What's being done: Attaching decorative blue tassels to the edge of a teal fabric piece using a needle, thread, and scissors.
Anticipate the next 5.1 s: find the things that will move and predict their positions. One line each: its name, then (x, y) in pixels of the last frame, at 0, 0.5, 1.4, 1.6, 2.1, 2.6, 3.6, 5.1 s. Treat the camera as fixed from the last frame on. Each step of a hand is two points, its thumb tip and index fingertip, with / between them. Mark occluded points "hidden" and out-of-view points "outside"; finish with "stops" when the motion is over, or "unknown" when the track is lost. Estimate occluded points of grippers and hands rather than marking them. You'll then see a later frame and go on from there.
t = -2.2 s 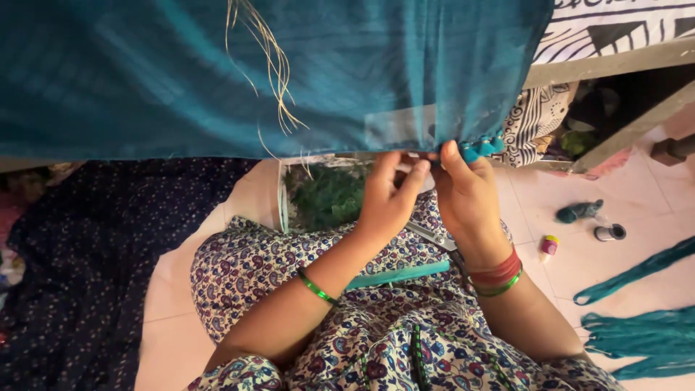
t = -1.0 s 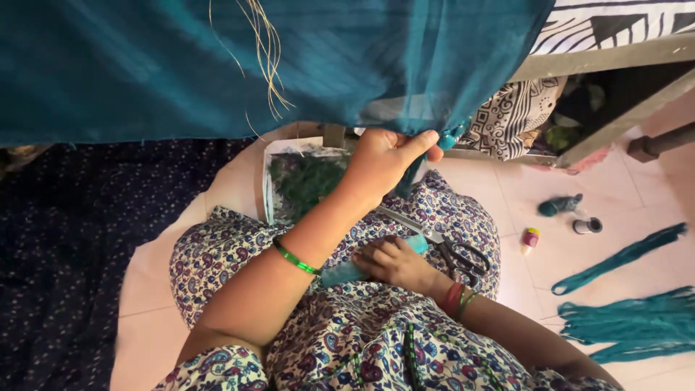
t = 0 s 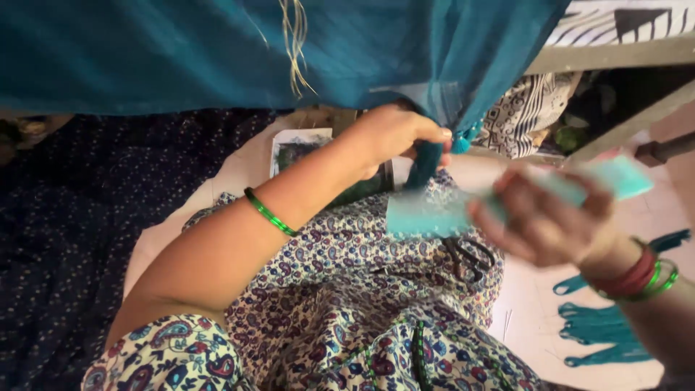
turquoise plastic comb: (516, 202) (511, 167) (509, 186) (509, 159) (389, 267) stops
large teal fabric: (295, 52) (290, 53) (292, 59) (290, 62) (292, 43) (290, 55) (286, 50) (310, 51)
long teal tassel thread bundle: (425, 165) (418, 164) (423, 169) (414, 182) (435, 142) (410, 202) (427, 176) hidden
left hand: (445, 136)/(447, 146) (442, 139)/(441, 149) (439, 134)/(440, 145) (439, 134)/(440, 145) (437, 149)/(444, 157) (432, 170)/(436, 175) (446, 139)/(446, 148) (460, 139)/(452, 135)
right hand: (490, 188)/(464, 197) (500, 167)/(471, 157) (489, 181)/(463, 182) (495, 164)/(469, 150) (418, 271)/(406, 249) (440, 143)/(431, 148) (448, 150)/(440, 151) (397, 116)/(417, 77)

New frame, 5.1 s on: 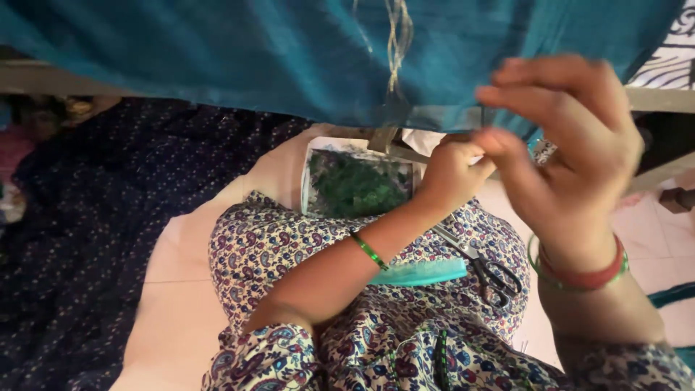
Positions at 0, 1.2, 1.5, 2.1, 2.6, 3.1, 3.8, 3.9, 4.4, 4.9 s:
black-handled scissors: (474, 255) (474, 255) (474, 255) (485, 271) (471, 260) (434, 213) (442, 218) (440, 216) (398, 207) (397, 204)
large teal fabric: (364, 56) (355, 48) (370, 56) (360, 73) (378, 68) (386, 62) (373, 59) (365, 52) stops
left hand: (502, 158)/(494, 153) (504, 170)/(496, 163) (383, 172)/(386, 167) (340, 145)/(343, 143) (345, 156)/(343, 150) (335, 154)/(333, 150) (284, 122)/(255, 102) (283, 119)/(260, 99) (262, 139)/(257, 130) (212, 130)/(219, 125)
right hand: (479, 131)/(502, 96) (466, 132)/(475, 130) (492, 242)/(491, 239) (503, 306)/(513, 285) (488, 307)/(492, 283) (438, 268)/(464, 239) (452, 267)/(473, 244) (447, 266)/(469, 248) (411, 257)/(428, 237) (407, 256)/(424, 232)

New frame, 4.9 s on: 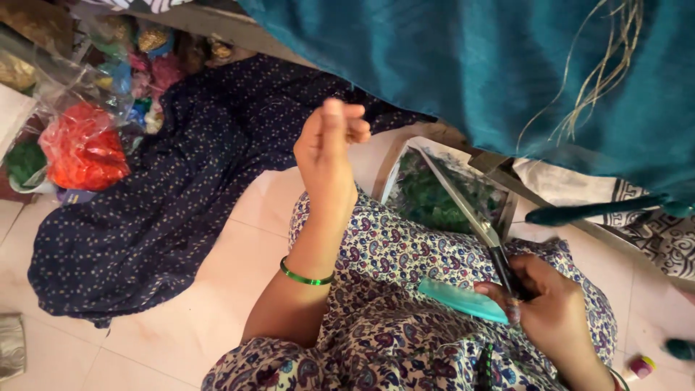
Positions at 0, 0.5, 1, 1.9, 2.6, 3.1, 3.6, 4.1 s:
black-handled scissors: (489, 235) (482, 240) (469, 238) (443, 227) (432, 240) (556, 317) (580, 322) (580, 322)
large teal fabric: (532, 71) (529, 70) (516, 69) (516, 69) (516, 69) (516, 69) (544, 51) (533, 49)
long teal tassel thread bundle: (590, 211) (590, 211) (590, 211) (590, 211) (590, 211) (590, 211) (612, 206) (595, 221)
left hand: (348, 111)/(354, 109) (359, 81)/(343, 76) (312, 120)/(306, 119) (309, 109)/(310, 104) (307, 147)/(283, 122) (546, 195)/(539, 161) (609, 196)/(595, 192) (594, 211)/(594, 206)
right hand: (479, 289)/(506, 273) (479, 292)/(503, 277) (470, 290)/(490, 276) (451, 276)/(477, 257) (448, 287)/(473, 259) (536, 359)/(563, 349) (554, 332)/(562, 302) (618, 200)/(601, 184)

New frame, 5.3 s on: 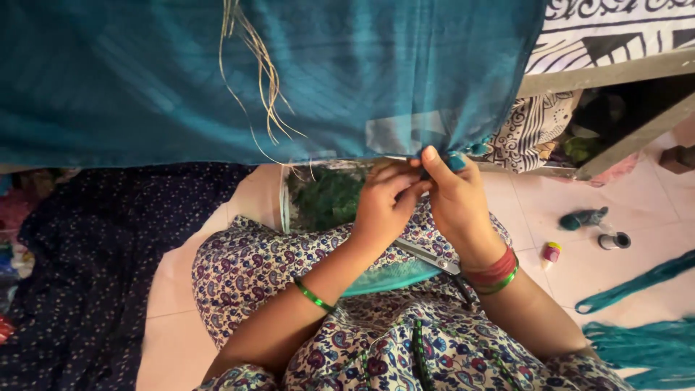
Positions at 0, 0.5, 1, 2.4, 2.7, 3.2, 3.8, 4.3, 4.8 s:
large teal fabric: (276, 78) (283, 79) (281, 74) (280, 76) (288, 74) (282, 75) (274, 75) (294, 62) (294, 56)
long teal tassel thread bundle: (426, 176) (428, 196) (448, 187) (425, 170) (424, 185) (422, 189) (417, 191) (433, 172) (433, 189)
left hand: (424, 183)/(422, 175) (442, 150)/(447, 157) (445, 155)/(448, 166) (421, 167)/(433, 171) (416, 162)/(419, 155) (431, 162)/(435, 162) (431, 158)/(433, 164) (433, 173)/(429, 165) (443, 155)/(446, 160)
right hand: (431, 153)/(423, 159) (444, 178)/(429, 189) (450, 194)/(436, 204) (444, 158)/(430, 162) (443, 156)/(434, 160) (440, 164)/(436, 147) (431, 167)/(420, 167) (446, 149)/(434, 156) (445, 163)/(433, 162)

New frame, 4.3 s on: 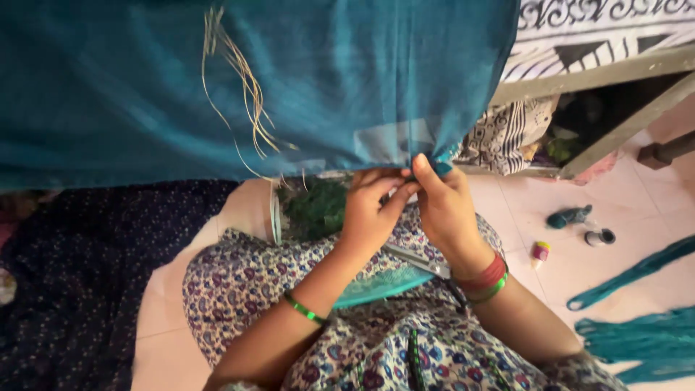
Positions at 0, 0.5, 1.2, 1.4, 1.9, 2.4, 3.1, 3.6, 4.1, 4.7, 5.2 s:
large teal fabric: (261, 87) (265, 82) (274, 97) (270, 102) (278, 98) (237, 104) (257, 83) (257, 81) (263, 83) (274, 102) (281, 108)
long teal tassel thread bundle: (410, 182) (412, 199) (415, 211) (413, 219) (405, 206) hidden hidden (406, 174) (404, 172) (419, 189) (412, 182)
single gold thread: hidden hidden (217, 116) (217, 116) (217, 116) (226, 130) (308, 137) (431, 202) (423, 207) (413, 213) (408, 213)
left hand: (411, 184)/(406, 176) (420, 165)/(423, 169) (427, 168)/(431, 170) (428, 170)/(437, 174) (427, 169)/(421, 168) (417, 175)/(414, 176) (409, 187)/(410, 178) (397, 166)/(406, 164) (396, 161)/(405, 160) (413, 172)/(425, 173) (408, 166)/(421, 168)
right hand: (422, 159)/(411, 167) (422, 172)/(411, 172) (439, 172)/(427, 178) (436, 176)/(423, 192) (436, 161)/(439, 154) (243, 122)/(224, 118) (368, 203)/(358, 188) (482, 186)/(474, 181) (582, 167)/(575, 173) (418, 218)/(423, 200) (442, 234)/(456, 219)

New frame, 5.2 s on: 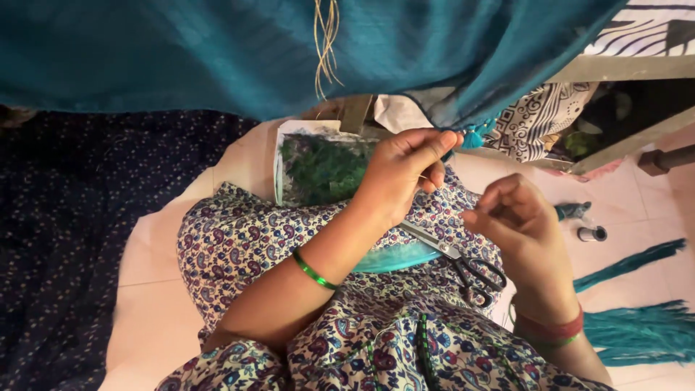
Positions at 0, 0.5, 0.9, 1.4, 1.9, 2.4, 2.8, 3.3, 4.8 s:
large teal fabric: (317, 52) (312, 32) (312, 31) (311, 40) (312, 39) (307, 37) stops
long teal tassel thread bundle: (446, 157) (443, 152) (436, 161) (432, 189) (427, 186) (422, 182) (418, 180) hidden (420, 153)
single gold thread: (437, 189) hidden hidden hidden hidden hidden hidden (457, 149) hidden
left hand: (447, 139)/(459, 143) (443, 133)/(453, 140) (447, 140)/(449, 147) (472, 159)/(468, 163) (441, 148)/(444, 147) (437, 140)/(441, 123) (439, 148)/(443, 146) (437, 145)/(436, 141) (445, 152)/(439, 143)
right hand: (469, 216)/(486, 202) (492, 225)/(495, 201) (491, 201)/(494, 176) (493, 144)/(485, 132) (445, 137)/(436, 128) (440, 106)/(437, 104) (456, 154)/(451, 136) (483, 150)/(465, 146) (457, 132)/(443, 127)

